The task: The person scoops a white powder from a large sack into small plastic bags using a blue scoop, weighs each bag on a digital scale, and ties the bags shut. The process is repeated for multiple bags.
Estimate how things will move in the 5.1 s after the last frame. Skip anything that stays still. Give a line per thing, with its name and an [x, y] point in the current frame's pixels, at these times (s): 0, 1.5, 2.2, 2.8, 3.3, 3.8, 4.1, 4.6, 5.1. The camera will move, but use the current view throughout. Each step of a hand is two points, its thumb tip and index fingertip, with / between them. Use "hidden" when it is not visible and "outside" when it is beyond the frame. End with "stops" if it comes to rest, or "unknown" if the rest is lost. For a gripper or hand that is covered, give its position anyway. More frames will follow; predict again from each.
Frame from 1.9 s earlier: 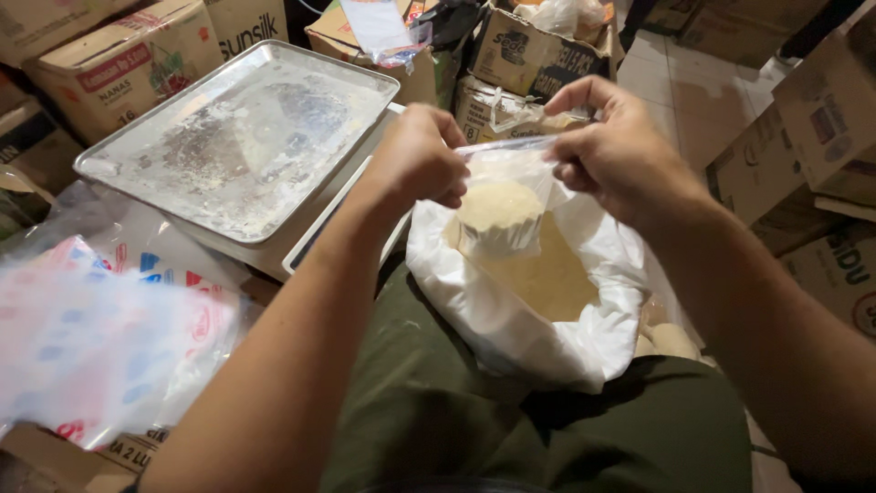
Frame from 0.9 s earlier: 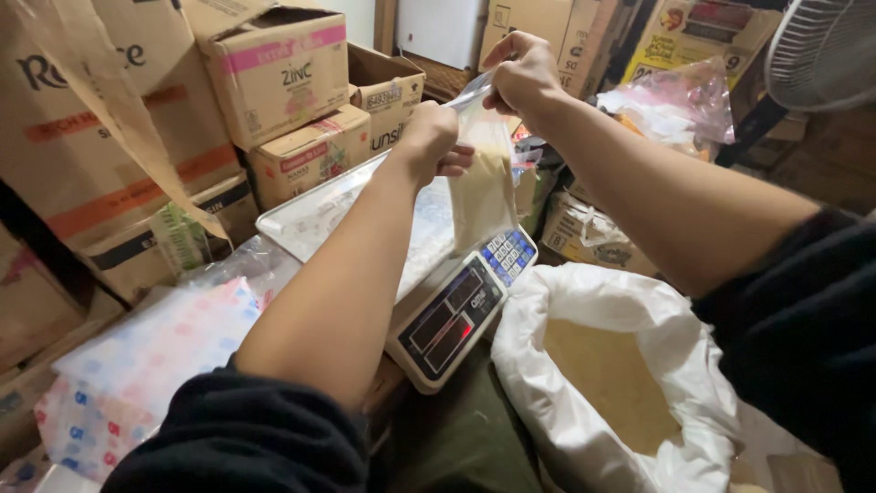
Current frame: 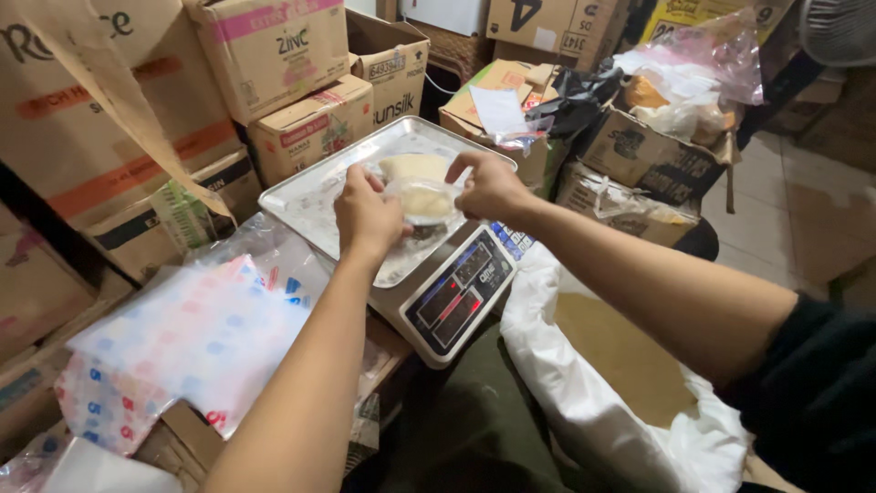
small clear plastic bag of powder: [418, 186] [432, 213] stops
blue plastic scoop: hidden hidden hidden [622, 413] [636, 365] [616, 394] [603, 413] [613, 374] [646, 353]
left hand: [391, 195]/[376, 186] [577, 440]/[605, 390] [573, 461]/[593, 418] [579, 458]/[597, 419] [588, 445]/[606, 419] [582, 468]/[593, 450] [578, 465]/[594, 445] [594, 469]/[613, 426] [565, 350]/[566, 329]
right hand: [461, 205]/[452, 185] [588, 406]/[590, 407] [570, 395]/[579, 384] [612, 417]/[617, 422] [680, 379]/[664, 373] [654, 412]/[660, 410] [614, 413]/[612, 413] [642, 386]/[645, 391] [685, 372]/[685, 390]

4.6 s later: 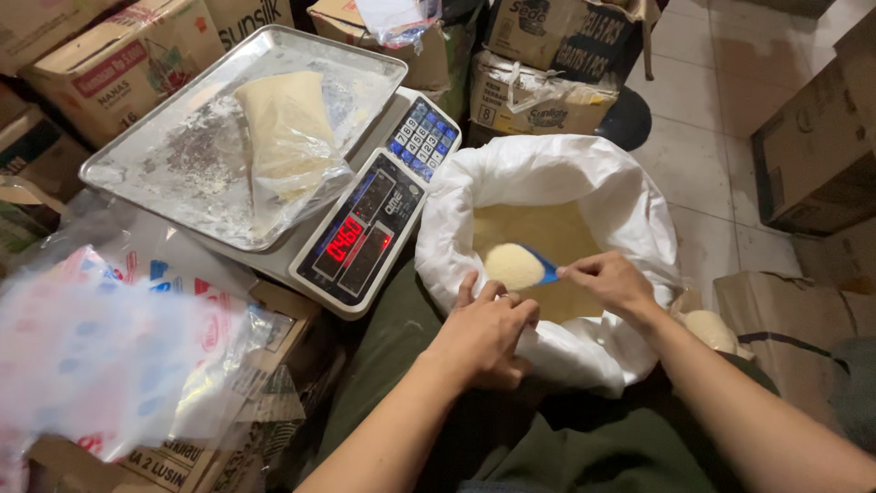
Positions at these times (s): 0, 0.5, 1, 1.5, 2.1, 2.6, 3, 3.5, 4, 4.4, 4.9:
blue plastic scoop: [531, 268] [556, 241] [492, 170] [317, 204] [275, 192] [292, 187] [438, 176] [567, 258] [540, 289] [548, 289] [548, 289]
left hand: [515, 371]/[529, 324] [459, 268]/[455, 245] [279, 201]/[229, 173] [259, 178]/[251, 173] [244, 188]/[240, 177] [234, 219]/[234, 180] [244, 229]/[243, 190] [259, 231]/[256, 194] [274, 232]/[254, 201] [286, 221]/[242, 203] [277, 213]/[241, 204]
right hand: [561, 273]/[566, 275] [597, 250]/[600, 267] [555, 167]/[557, 176] [385, 193]/[401, 205] [351, 144]/[342, 146] [367, 146]/[372, 135] [523, 149]/[521, 152] [595, 262]/[594, 274] [549, 282]/[554, 273] [504, 228]/[532, 196] [329, 212]/[365, 153]

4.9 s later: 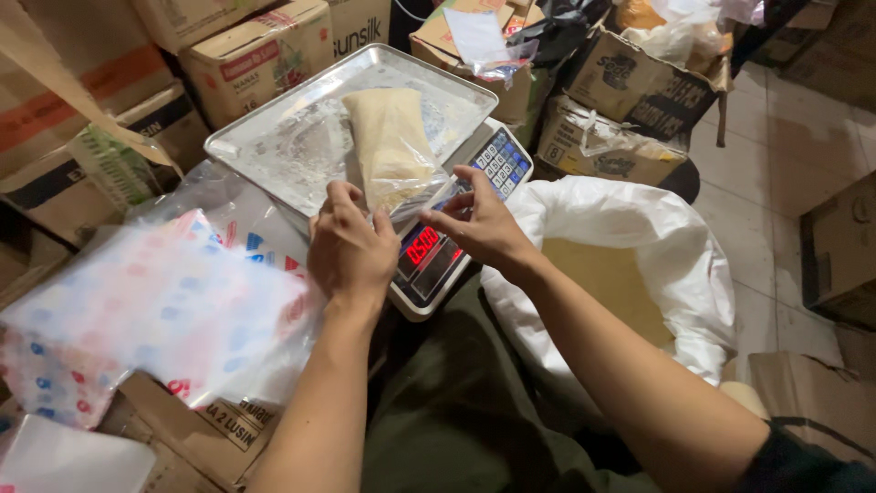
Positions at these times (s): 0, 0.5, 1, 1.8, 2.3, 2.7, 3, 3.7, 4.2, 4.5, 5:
small clear plastic bag of powder: [391, 145] [388, 138] [425, 77] [520, 286] [513, 292] [522, 305] [518, 276] [528, 284] [513, 272] [505, 289] [520, 305]
left hand: [381, 209]/[353, 196] [376, 167]/[373, 187] [393, 17]/[394, 53] [513, 158]/[484, 177] [525, 179]/[507, 203] [544, 264]/[524, 192] [530, 298]/[507, 230] [544, 255]/[517, 278] [522, 259]/[513, 267] [535, 269]/[524, 267] [559, 269]/[557, 259]
right hand: [424, 216]/[457, 170] [428, 159]/[431, 198] [462, 22]/[451, 79] [597, 186]/[616, 245] [498, 319]/[532, 224] [533, 251]/[513, 221] [525, 252]/[505, 210] [549, 246]/[527, 279] [520, 272]/[509, 314] [516, 292]/[505, 344] [595, 177]/[586, 212]

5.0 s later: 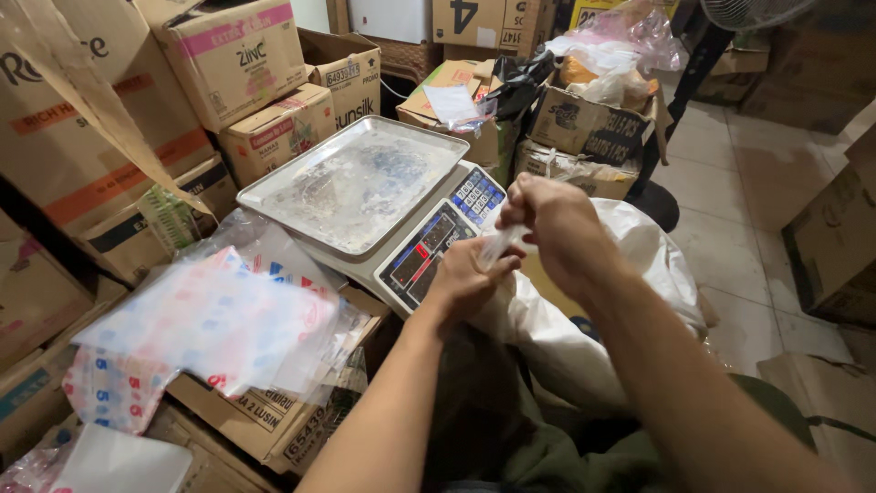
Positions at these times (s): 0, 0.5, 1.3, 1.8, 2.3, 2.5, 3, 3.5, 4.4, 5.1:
small clear plastic bag of powder: [493, 290] [494, 296] [518, 300] [518, 304] [498, 280] [492, 279] [473, 292] [460, 287] [477, 282] [477, 284]
left hand: [520, 259]/[520, 255] [493, 243]/[498, 259] [525, 273]/[531, 277] [532, 269]/[532, 269] [513, 239]/[504, 236] [521, 241]/[517, 238] [502, 226]/[502, 227] [474, 220]/[472, 224] [466, 232]/[463, 221] [465, 224]/[466, 223]
right hand: [528, 181]/[524, 205] [542, 185]/[541, 157] [512, 223]/[528, 220] [509, 243]/[511, 241] [533, 246]/[546, 238] [490, 271]/[512, 229] [477, 264]/[475, 242] [465, 238]/[465, 233] [480, 213]/[473, 215] [478, 222]/[469, 216]

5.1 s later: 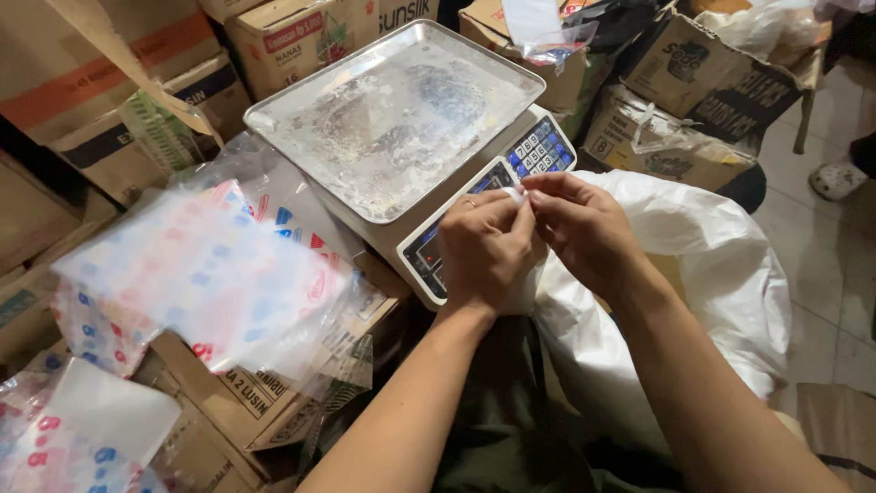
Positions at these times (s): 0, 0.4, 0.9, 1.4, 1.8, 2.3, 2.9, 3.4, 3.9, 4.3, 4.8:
small clear plastic bag of powder: [523, 281] [515, 285] [505, 281] [520, 285] [531, 292] [524, 281] [529, 269] [532, 263] [533, 271] [542, 283] [724, 289]
left hand: [526, 204]/[527, 202] [521, 205]/[519, 203] [536, 222]/[560, 218] [533, 223]/[536, 200] [539, 220]/[515, 219] [533, 199]/[498, 105] [572, 216]/[576, 220] [561, 186]/[568, 211] [576, 212]/[583, 229] [574, 242]/[580, 230] [643, 165]/[645, 174]
right hand: [540, 199]/[530, 186] [527, 220]/[526, 203] [546, 217]/[543, 213] [545, 201]/[536, 217] [557, 202]/[549, 217] [535, 222]/[550, 202] [563, 168]/[553, 179] [582, 116]/[588, 67] [595, 222]/[594, 210] [622, 235]/[597, 246] [627, 209]/[603, 192]

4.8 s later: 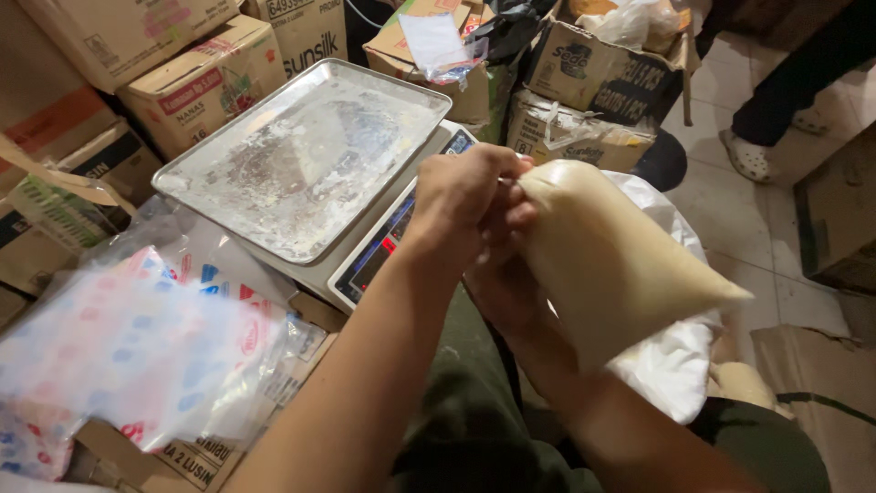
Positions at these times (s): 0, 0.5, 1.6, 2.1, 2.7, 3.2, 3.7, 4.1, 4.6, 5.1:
small clear plastic bag of powder: [613, 260] [525, 198] [476, 315] [479, 311] [448, 301] [449, 293] [451, 295] [451, 299] [456, 306] [451, 306]
left hand: [519, 162]/[523, 170] [498, 158]/[497, 173] [476, 234]/[479, 217] [465, 255]/[462, 231] [437, 229]/[411, 218] [432, 230]/[425, 225] [448, 228]/[447, 223] [436, 221]/[428, 227] [460, 235]/[446, 236] [446, 239]/[449, 222]
right hand: [522, 203]/[495, 192] [472, 212]/[464, 208] [486, 216]/[477, 232] [458, 239]/[498, 212] [455, 244]/[457, 233] [462, 247]/[447, 241] [462, 250]/[450, 213] [454, 249]/[458, 238] [451, 255]/[457, 248] [460, 217]/[457, 228]

